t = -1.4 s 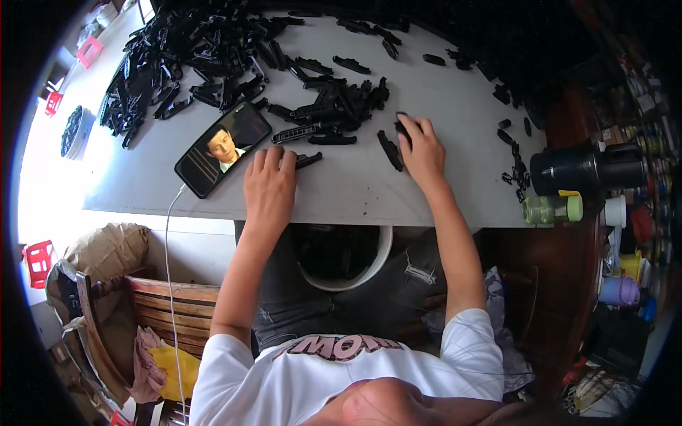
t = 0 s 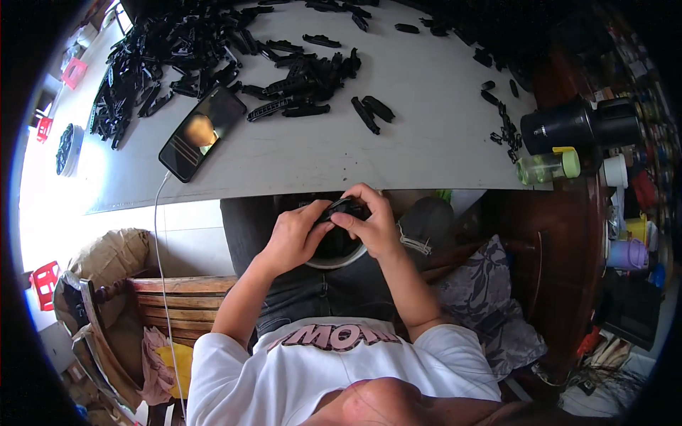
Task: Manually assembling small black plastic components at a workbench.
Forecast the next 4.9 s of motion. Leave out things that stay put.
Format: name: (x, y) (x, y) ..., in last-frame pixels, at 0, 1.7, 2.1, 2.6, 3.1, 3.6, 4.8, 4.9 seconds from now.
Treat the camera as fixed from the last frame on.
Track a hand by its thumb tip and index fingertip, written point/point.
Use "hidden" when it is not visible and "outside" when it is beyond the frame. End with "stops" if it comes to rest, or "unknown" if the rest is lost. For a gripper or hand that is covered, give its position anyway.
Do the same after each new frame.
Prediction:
bunch of black plastic covers: hidden hidden hidden hidden (363, 21) (362, 3) (374, 29) (378, 37)
black plastic cover piece: (365, 115) (354, 184) hidden hidden hidden hidden hidden hidden
left hand: (327, 226)/(329, 201) (358, 198)/(358, 176) (336, 183)/(335, 159) (354, 107)/(342, 71) (354, 110)/(342, 80) (355, 110)/(348, 85) (352, 102)/(336, 69) (351, 100)/(336, 69)
right hand: (332, 217)/(339, 199) (364, 180)/(364, 164) (364, 195)/(365, 183) (410, 90)/(415, 80) (360, 27)/(377, 4) (344, 12)/outside (359, 38)/(366, 22) (363, 46)/(370, 29)

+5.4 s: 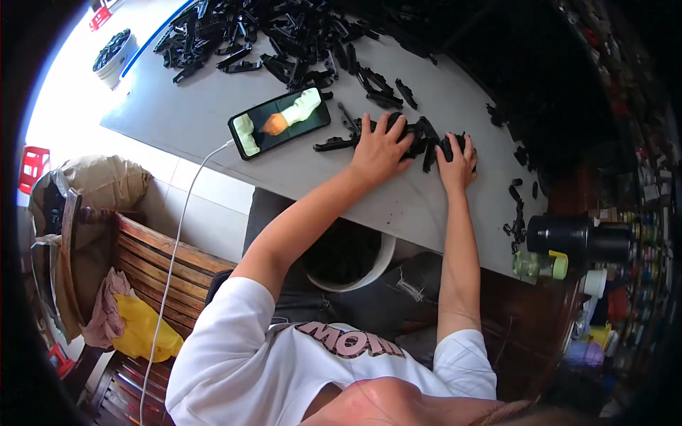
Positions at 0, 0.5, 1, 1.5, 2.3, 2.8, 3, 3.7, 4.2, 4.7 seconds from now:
pile of black plastic frames: (389, 136) (378, 154) (376, 158) (373, 157) (381, 166) stops
bunch of black plastic covers: (452, 148) (446, 170) (442, 175) (441, 174) (438, 185) stops
black plastic frame piece: hidden hidden hidden hidden (359, 189) (359, 189) (352, 196) (340, 210) (363, 230) (367, 247)
black plastic cover piece: hidden hidden hidden hidden (444, 204) (435, 206) (434, 210) (453, 221) (375, 240) (370, 248)
left hand: (408, 160)/(411, 134) (397, 179)/(403, 154) (394, 183)/(400, 158) (392, 183)/(397, 159) (347, 168)/(357, 152) (334, 196)/(347, 180) (337, 199)/(345, 184) (338, 215)/(342, 198) (359, 244)/(362, 225) (361, 259)/(367, 240)
right hand: (438, 149)/(449, 134) (427, 169)/(443, 156) (423, 173)/(440, 160) (421, 173)/(438, 160) (434, 211)/(438, 207) (438, 216)/(444, 206) (433, 214)/(444, 207) (443, 220)/(461, 215) (370, 242)/(371, 231) (370, 253)/(374, 229)

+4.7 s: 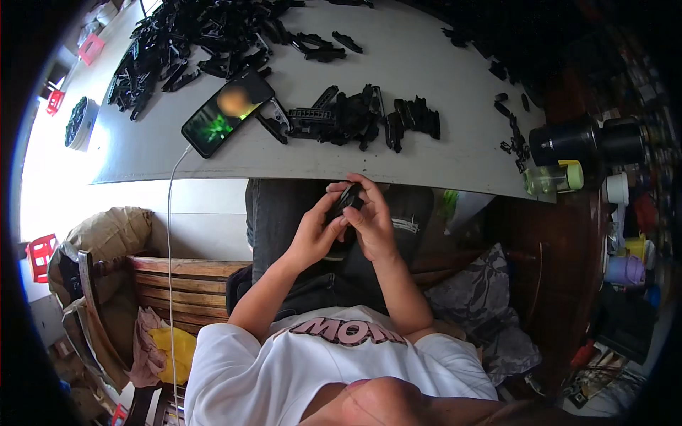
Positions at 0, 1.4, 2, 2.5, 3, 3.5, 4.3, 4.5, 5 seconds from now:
black plastic frame piece: (272, 128) (266, 142) (337, 182) (337, 185) (346, 199) hidden hidden hidden hidden
black plastic cover piece: hidden (462, 133) (366, 188) (365, 192) (359, 201) hidden hidden hidden hidden
black plastic frame piece: hidden hidden hidden hidden (312, 114) (312, 114) (296, 113) (280, 133) (308, 155)
black plastic cover piece: hidden hidden hidden hidden hidden (404, 200) (372, 187) (362, 184) (337, 174)
left hand: (347, 216)/(349, 196) (272, 154)/(264, 140) (349, 202)/(340, 174) (348, 204)/(342, 179) (348, 220)/(353, 193) (286, 156)/(298, 134) (272, 141)/(276, 118) (271, 150)/(272, 127) (298, 169)/(303, 152)
right hand: (349, 207)/(349, 182) (454, 136)/(461, 131) (351, 190)/(355, 185) (347, 195)/(355, 186) (353, 205)/(351, 186) (411, 179)/(412, 168) (402, 111)/(411, 109) (410, 111)/(415, 107) (337, 186)/(331, 160)

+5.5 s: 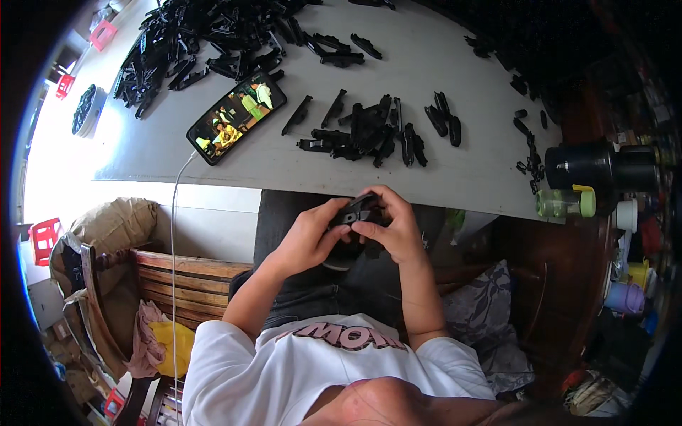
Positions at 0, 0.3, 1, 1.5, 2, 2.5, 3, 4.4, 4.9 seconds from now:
black plastic frame piece: (296, 115) (296, 115) (297, 111) (360, 178) (367, 196) hidden hidden hidden hidden
black plastic cover piece: (407, 146) (407, 146) (417, 140) (375, 187) (374, 201) hidden hidden hidden hidden
black plastic frame piece: (314, 146) (314, 146) (314, 146) (314, 146) (314, 146) (314, 146) (325, 152) (366, 214) hidden
black plastic cover piece: (436, 120) (436, 120) (436, 120) (436, 120) (436, 120) (436, 120) (453, 129) (382, 211) hidden
left hand: (344, 226)/(350, 200) (342, 213)/(344, 193) (292, 123)/(287, 121) (364, 198)/(359, 177) (367, 219)/(373, 195) (324, 165)/(323, 144) (313, 165)/(312, 146) (356, 218)/(363, 196) (308, 146)/(314, 129)
right hand: (356, 217)/(361, 194) (362, 215)/(369, 204) (414, 149)/(423, 133) (377, 191)/(382, 175) (378, 210)/(386, 181) (447, 153)/(451, 144) (447, 130)/(451, 130) (395, 203)/(390, 202) (467, 136)/(471, 132)

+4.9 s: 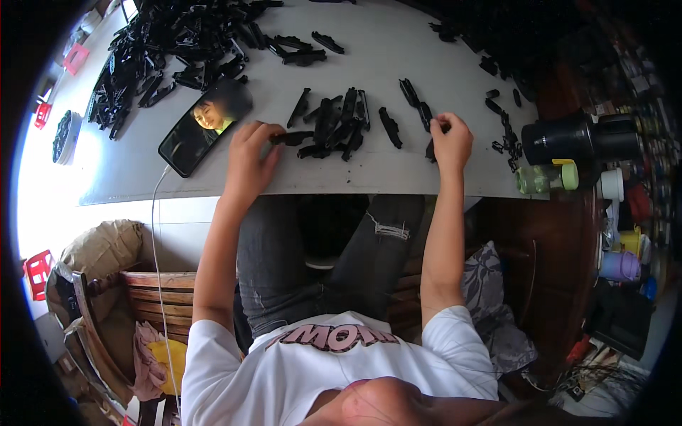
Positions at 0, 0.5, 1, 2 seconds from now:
black plastic frame piece: (292, 137) (264, 154) (318, 184) hidden
black plastic cover piece: (426, 116) (413, 135) (345, 188) hidden
left hand: (274, 150)/(278, 132) (255, 137)/(269, 139) (329, 201)/(325, 176) (301, 159)/(301, 146)
right hand: (435, 121)/(439, 117) (409, 145)/(415, 130) (343, 199)/(341, 177) (408, 116)/(413, 110)

